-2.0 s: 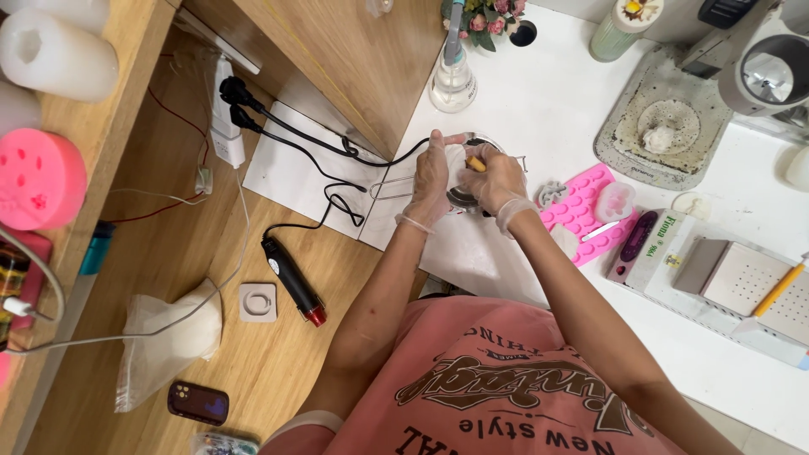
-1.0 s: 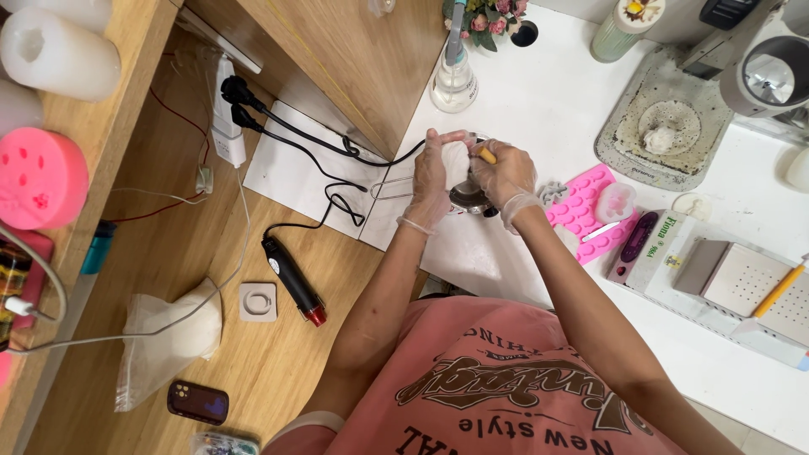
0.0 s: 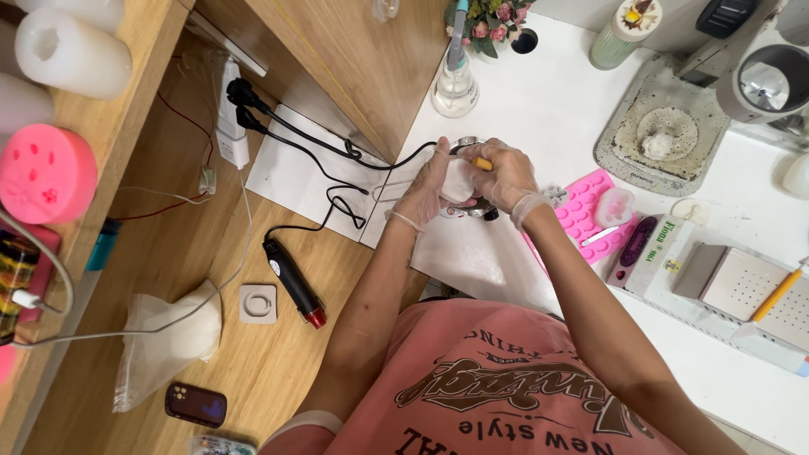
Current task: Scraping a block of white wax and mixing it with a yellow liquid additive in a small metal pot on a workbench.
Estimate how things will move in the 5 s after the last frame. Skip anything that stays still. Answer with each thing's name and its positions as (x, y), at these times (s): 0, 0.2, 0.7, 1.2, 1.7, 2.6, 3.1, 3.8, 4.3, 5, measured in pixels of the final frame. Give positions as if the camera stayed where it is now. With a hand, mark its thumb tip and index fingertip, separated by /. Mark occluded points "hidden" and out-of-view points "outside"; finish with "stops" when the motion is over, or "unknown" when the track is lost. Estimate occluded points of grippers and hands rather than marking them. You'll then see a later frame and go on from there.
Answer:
white wax block: (458, 181) (459, 185) (452, 179) (461, 183) (462, 185) (458, 165) (455, 163) (449, 168) (455, 157) (447, 159)
yellow-handled craft knife: (482, 163) (478, 166) (484, 159) (481, 159) (472, 159) (477, 161) (482, 156) (498, 150) (476, 174) (491, 168)
left hand: (442, 138)/(471, 154) (449, 138)/(482, 162) (432, 134)/(471, 162) (443, 129)/(477, 152) (445, 134)/(484, 160) (431, 128)/(474, 146) (426, 129)/(472, 141) (453, 142)/(463, 146) (430, 127)/(466, 122) (417, 132)/(448, 120)
right hand: (470, 167)/(466, 155) (470, 173)/(462, 161) (468, 171)/(476, 151) (467, 171)/(458, 159) (467, 174)/(461, 157) (459, 182)/(475, 146) (465, 172)/(475, 142) (489, 170)/(481, 161) (457, 190)/(461, 172) (480, 177)/(478, 166)

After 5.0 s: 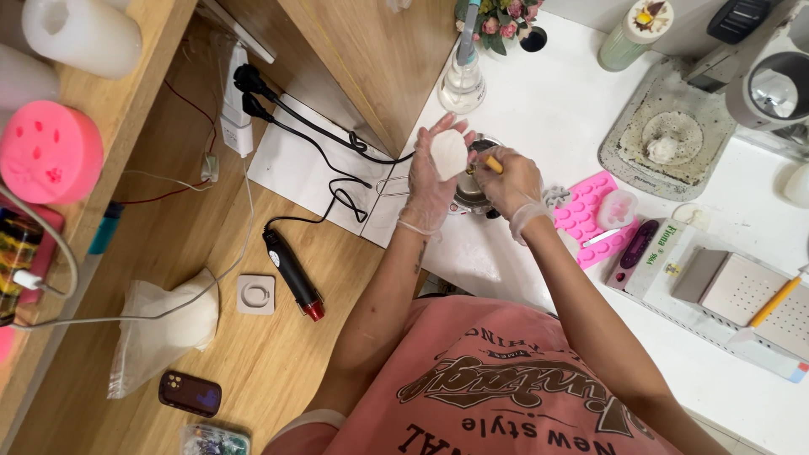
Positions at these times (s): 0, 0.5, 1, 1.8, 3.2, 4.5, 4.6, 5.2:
white wax block: (449, 154) (458, 165) (461, 161) (459, 157) (458, 167) hidden hidden (452, 175)
yellow-handled craft knife: (493, 164) (480, 156) (479, 169) (492, 160) (481, 153) hidden hidden (482, 255)
left hand: (420, 126)/(451, 115) (441, 135)/(473, 129) (438, 131)/(472, 126) (425, 131)/(467, 120) (438, 141)/(457, 139) (497, 154)/(531, 143) (477, 142)/(516, 125) (412, 147)/(463, 119)
right hand: (481, 174)/(480, 162) (466, 157)/(481, 147) (463, 176)/(481, 147) (461, 168)/(467, 155) (464, 157)/(469, 141) (353, 130)/(363, 120) (254, 198)/(270, 178) (484, 236)/(450, 211)

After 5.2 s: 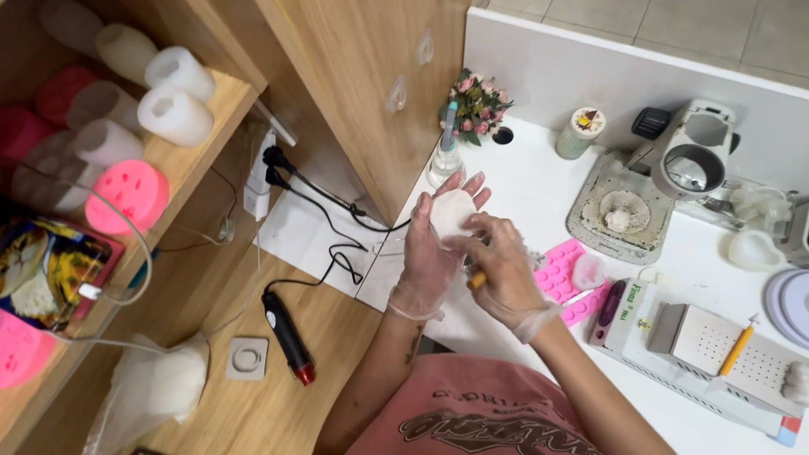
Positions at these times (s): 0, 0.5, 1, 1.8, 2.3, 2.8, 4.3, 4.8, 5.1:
white wax block: (451, 215) (449, 221) (454, 222) (447, 234) (447, 225) (442, 221) (438, 222) (385, 256) (385, 277)
yellow-handled craft knife: (477, 279) (474, 262) (461, 269) (477, 240) (472, 242) (474, 233) (563, 207) (508, 249) (506, 242)
left hand: (421, 192)/(459, 174) (424, 196)/(463, 190) (429, 197)/(468, 197) (427, 211)/(455, 211) (428, 203)/(454, 203) (423, 197)/(451, 198) (418, 198)/(453, 197) (364, 236)/(396, 230) (361, 259)/(390, 255)
right hand: (477, 266)/(450, 241) (478, 251)/(448, 232) (459, 257)/(439, 225) (469, 233)/(461, 221) (472, 242)/(454, 237) (470, 237)/(460, 225) (538, 203)/(529, 196) (497, 249)/(502, 258) (497, 244)/(503, 246)

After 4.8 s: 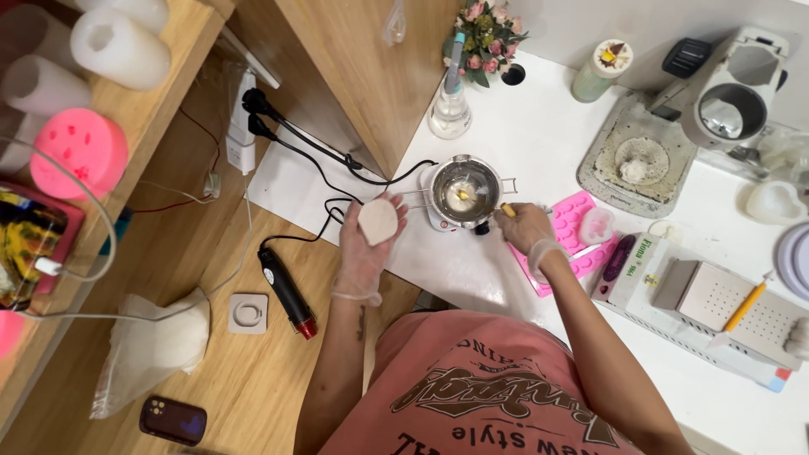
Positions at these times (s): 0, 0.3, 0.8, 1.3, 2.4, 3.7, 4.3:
white wax block: (377, 221) (376, 243) (384, 243) (376, 270) (396, 268) (445, 193) (443, 197)
yellow-handled craft knife: (508, 211) (506, 204) (494, 200) (480, 209) (515, 202) (553, 196) (540, 190)
long gold spoon: (485, 206) (491, 202) (481, 203) hidden (487, 209) (496, 189) (508, 186)
left hand: (353, 200)/(388, 193) (350, 225)/(382, 219) (361, 221)/(394, 219) (355, 248)/(384, 245) (375, 248)/(406, 242) (425, 171)/(448, 168) (427, 174)/(444, 176)
right hand: (496, 212)/(501, 221) (497, 206)/(502, 208) (486, 205)/(490, 199) (471, 219)/(481, 205) (508, 205)/(505, 194) (533, 192)/(525, 192) (531, 188)/(525, 188)

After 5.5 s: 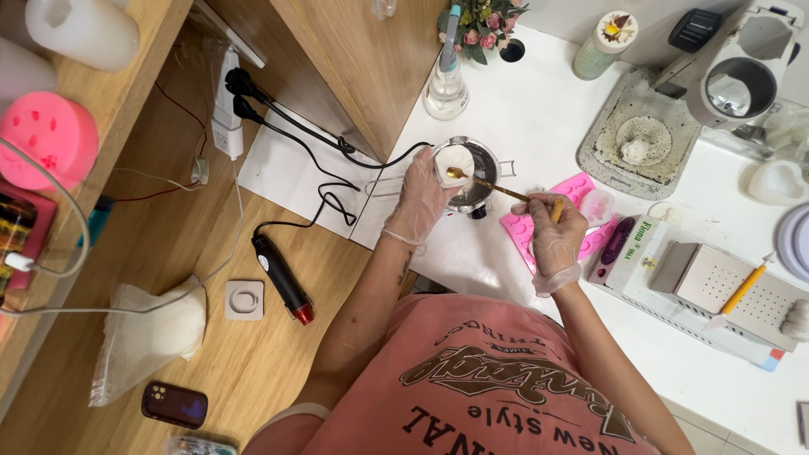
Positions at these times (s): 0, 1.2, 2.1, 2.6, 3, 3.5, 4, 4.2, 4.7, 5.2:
white wax block: (453, 166) (451, 168) (441, 179) (454, 170) (454, 173) (442, 177) (453, 174) (457, 172) (451, 175) (445, 176)
yellow-handled craft knife: (556, 210) (562, 201) (561, 179) (560, 203) (558, 194) (532, 174) (559, 193) (555, 200) (538, 174) (562, 174)
long gold spoon: (498, 188) (505, 177) (501, 173) (495, 187) (507, 169) (498, 178) (493, 182) (501, 179) (503, 167) (501, 169)
left hand: (427, 147)/(451, 144) (423, 149)/(451, 146) (418, 155)/(443, 155) (422, 149)/(447, 146) (418, 151)/(448, 149) (417, 153)/(443, 153) (420, 149)/(455, 153) (423, 147)/(457, 151) (418, 149)/(450, 151) (412, 149)/(434, 149)
right hand: (534, 201)/(531, 197) (542, 189)/(539, 186) (539, 178)/(532, 179) (537, 195)/(532, 192) (541, 184)/(536, 180) (520, 177)/(512, 181) (535, 186)/(528, 185) (536, 193)/(531, 188) (530, 173)/(525, 173) (538, 176)/(531, 174)

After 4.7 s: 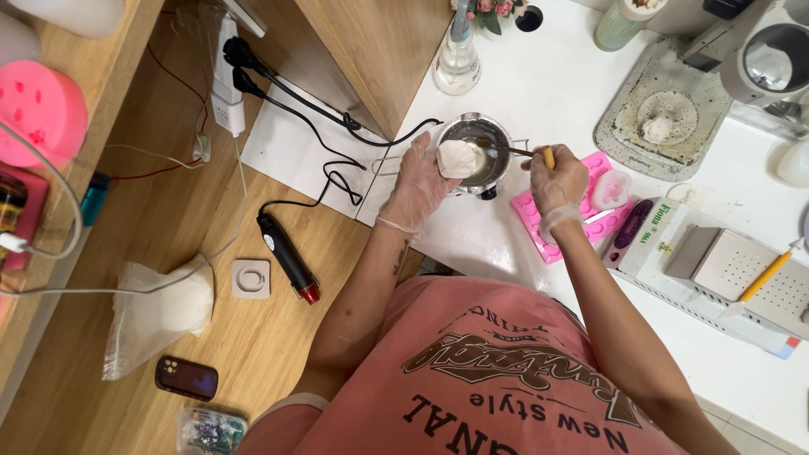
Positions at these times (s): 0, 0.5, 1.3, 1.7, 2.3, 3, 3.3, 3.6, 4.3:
yellow-handled craft knife: (549, 158) (574, 158) (551, 156) (559, 151) (569, 171) (565, 150) (573, 181) (567, 193) (569, 157)
long gold spoon: (512, 150) (509, 152) (516, 143) (504, 152) (512, 149) (507, 148) (506, 167) (519, 162) (508, 153)
left hand: (422, 132)/(456, 133) (416, 131)/(439, 132) (423, 130)/(456, 135) (411, 131)/(446, 136) (425, 128)/(462, 131) (416, 131)/(452, 138) (424, 128)/(451, 130) (426, 126)/(445, 125) (425, 127)/(440, 127)
right hand: (540, 157)/(535, 156) (549, 160)/(541, 158) (542, 152)/(537, 148) (537, 155)/(530, 155) (551, 163)/(545, 158) (542, 153)/(535, 153) (550, 173)/(543, 170) (551, 181)/(548, 176) (545, 160)/(538, 160)

